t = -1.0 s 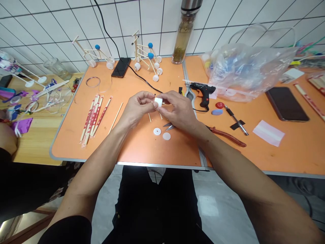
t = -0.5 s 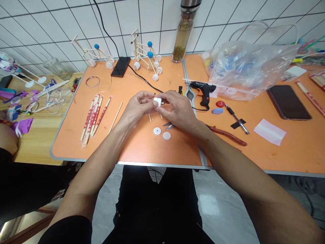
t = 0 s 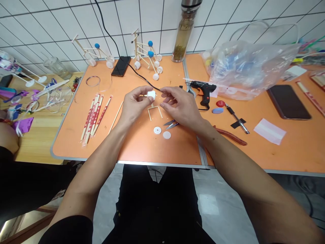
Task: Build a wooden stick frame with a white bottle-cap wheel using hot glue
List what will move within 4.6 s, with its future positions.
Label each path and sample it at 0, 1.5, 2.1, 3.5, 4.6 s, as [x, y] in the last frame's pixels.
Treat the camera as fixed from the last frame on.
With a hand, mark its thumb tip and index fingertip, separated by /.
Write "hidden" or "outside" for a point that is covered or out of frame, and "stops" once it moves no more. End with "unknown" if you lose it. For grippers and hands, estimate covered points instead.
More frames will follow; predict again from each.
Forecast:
white bottle-cap wheel with axle: [151, 96] [160, 101] [160, 101] [162, 96] [161, 99]
forked wooden stick frame: [153, 106] [153, 106] [153, 106] [153, 106] [155, 99]
left hand: [154, 99]/[151, 90] [163, 96]/[157, 99] [165, 99]/[157, 99] [149, 109]/[146, 110] [144, 101]/[143, 98]
right hand: [163, 104]/[158, 93] [156, 106]/[157, 100] [156, 106]/[156, 100] [169, 99]/[166, 100] [166, 101]/[163, 103]

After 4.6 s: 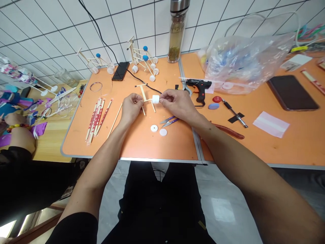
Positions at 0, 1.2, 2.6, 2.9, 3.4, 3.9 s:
white bottle-cap wheel with axle: [156, 99] [151, 114] [152, 114] [152, 113] [152, 114] [150, 113]
forked wooden stick frame: [146, 98] [139, 94] [141, 108] [142, 109] [143, 107] [141, 104]
left hand: [142, 102]/[140, 100] [145, 95]/[141, 94] [147, 118]/[145, 117] [147, 118]/[145, 119] [148, 115]/[145, 119] [148, 114]/[141, 119]
right hand: [161, 101]/[159, 102] [152, 99]/[156, 102] [151, 108]/[156, 109] [154, 110]/[156, 110] [153, 109]/[155, 109] [150, 110]/[154, 109]

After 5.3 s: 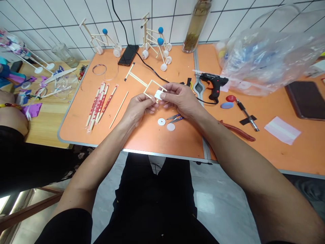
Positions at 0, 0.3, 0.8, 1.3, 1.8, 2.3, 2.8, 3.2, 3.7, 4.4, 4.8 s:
forked wooden stick frame: [146, 86] [146, 86] [149, 87] [145, 84] [141, 81] [138, 81] [143, 80] [144, 78] [145, 77] [142, 78] [142, 78]
left hand: [160, 99]/[155, 101] [155, 89]/[154, 95] [155, 82]/[161, 84] [148, 75]/[152, 80] [147, 81]/[148, 77] [145, 80]/[143, 79] [149, 80]/[150, 72] [150, 79]/[147, 66] [152, 78]/[148, 68] [150, 72]/[154, 69] [153, 73]/[153, 67]

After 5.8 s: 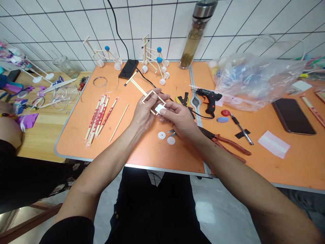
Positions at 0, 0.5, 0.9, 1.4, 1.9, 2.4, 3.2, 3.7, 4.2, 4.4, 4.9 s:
left hand: [159, 89]/[159, 88] [159, 89]/[160, 89] [160, 90]/[160, 90] [161, 89]/[160, 91] [158, 87]/[160, 88] [159, 88]/[160, 90] [157, 86]/[159, 89] [157, 85]/[159, 93] stops

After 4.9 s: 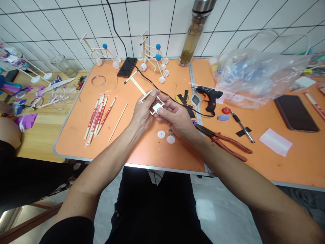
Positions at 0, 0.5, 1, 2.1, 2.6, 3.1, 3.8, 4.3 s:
white bottle-cap wheel with axle: [158, 108] [157, 108] [157, 108] [157, 108] [156, 108] [150, 106] stops
forked wooden stick frame: [145, 94] [145, 94] [145, 94] [144, 94] [143, 93] [138, 92] stops
left hand: [154, 81]/[158, 92] [157, 85]/[158, 92] [156, 83]/[158, 92] [153, 81]/[157, 91] [154, 82]/[157, 92] [146, 80]/[151, 88] stops
right hand: [156, 109]/[159, 109] [155, 111]/[156, 109] [155, 109]/[157, 110] [155, 110]/[155, 107] [154, 112]/[154, 106] [156, 112]/[159, 106] [157, 114]/[161, 107] [165, 110]/[165, 103]

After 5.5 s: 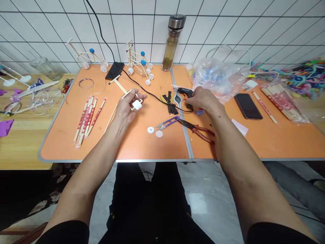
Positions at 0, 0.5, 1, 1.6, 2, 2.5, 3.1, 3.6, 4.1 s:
black hot glue gun: [189, 93] [191, 84] [186, 73] [173, 88] [166, 102] [163, 104] stops
right hand: [187, 104]/[192, 97] [189, 97]/[197, 88] [183, 87]/[184, 88] [171, 93]/[170, 100] [159, 111]/[160, 107] [158, 113]/[158, 105] [157, 113]/[158, 107] stops

